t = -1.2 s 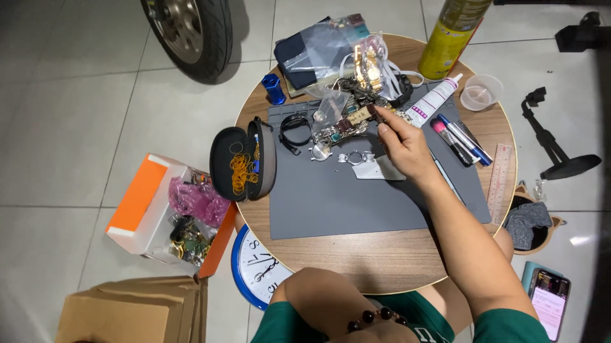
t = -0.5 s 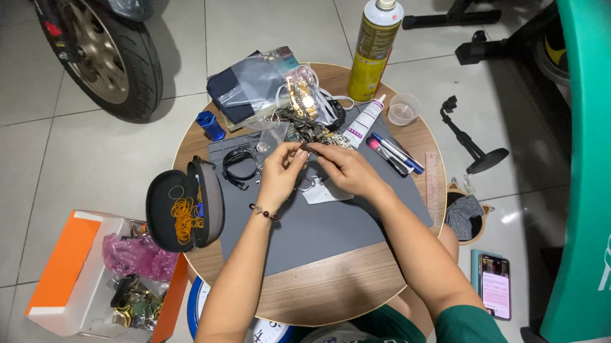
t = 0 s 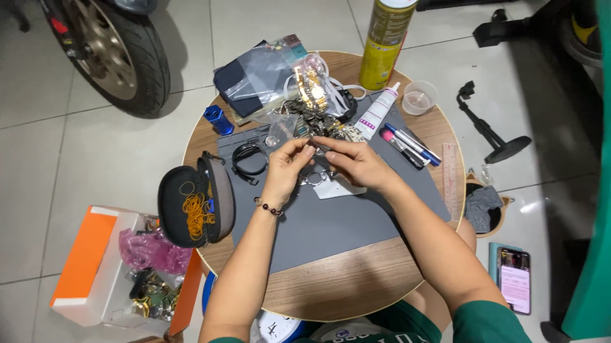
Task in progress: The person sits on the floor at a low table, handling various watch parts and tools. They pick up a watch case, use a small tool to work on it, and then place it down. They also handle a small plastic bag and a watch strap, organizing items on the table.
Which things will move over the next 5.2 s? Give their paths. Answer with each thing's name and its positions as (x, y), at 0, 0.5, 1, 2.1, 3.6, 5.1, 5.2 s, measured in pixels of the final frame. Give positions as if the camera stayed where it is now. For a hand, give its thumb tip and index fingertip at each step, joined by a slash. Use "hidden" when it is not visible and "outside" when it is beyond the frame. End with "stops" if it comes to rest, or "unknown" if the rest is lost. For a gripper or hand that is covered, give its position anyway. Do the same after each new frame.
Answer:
dark brown watch strap half: hidden hidden hidden hidden (355, 118) (352, 132) (352, 132)
left hand: (313, 148)/(312, 141) (312, 150)/(313, 143) (313, 150)/(313, 143) (320, 155)/(324, 147) (87, 127)/(92, 110) (327, 158)/(323, 144) (330, 161)/(327, 144)
right hand: (330, 156)/(316, 141) (330, 157)/(317, 140) (329, 158)/(317, 140) (340, 149)/(327, 132) (352, 127)/(349, 126) (340, 148)/(341, 135) (341, 147)/(342, 135)

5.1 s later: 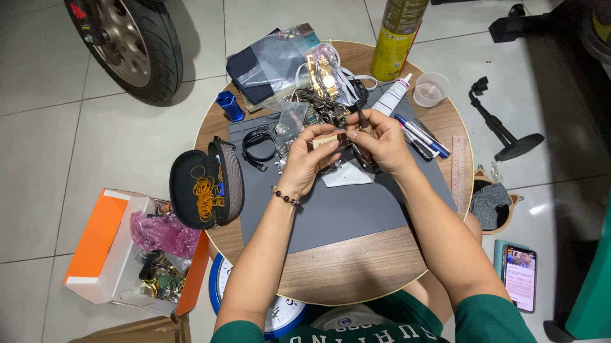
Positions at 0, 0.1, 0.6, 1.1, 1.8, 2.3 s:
brown watch strap half with tan lining: (327, 141) (327, 141) (325, 136) (324, 133) (328, 149) (333, 155)
left hand: (336, 143)/(333, 129) (338, 146)/(337, 129) (329, 137)/(330, 127) (321, 132)/(325, 123) (322, 134)/(328, 136) (333, 143)/(340, 138)

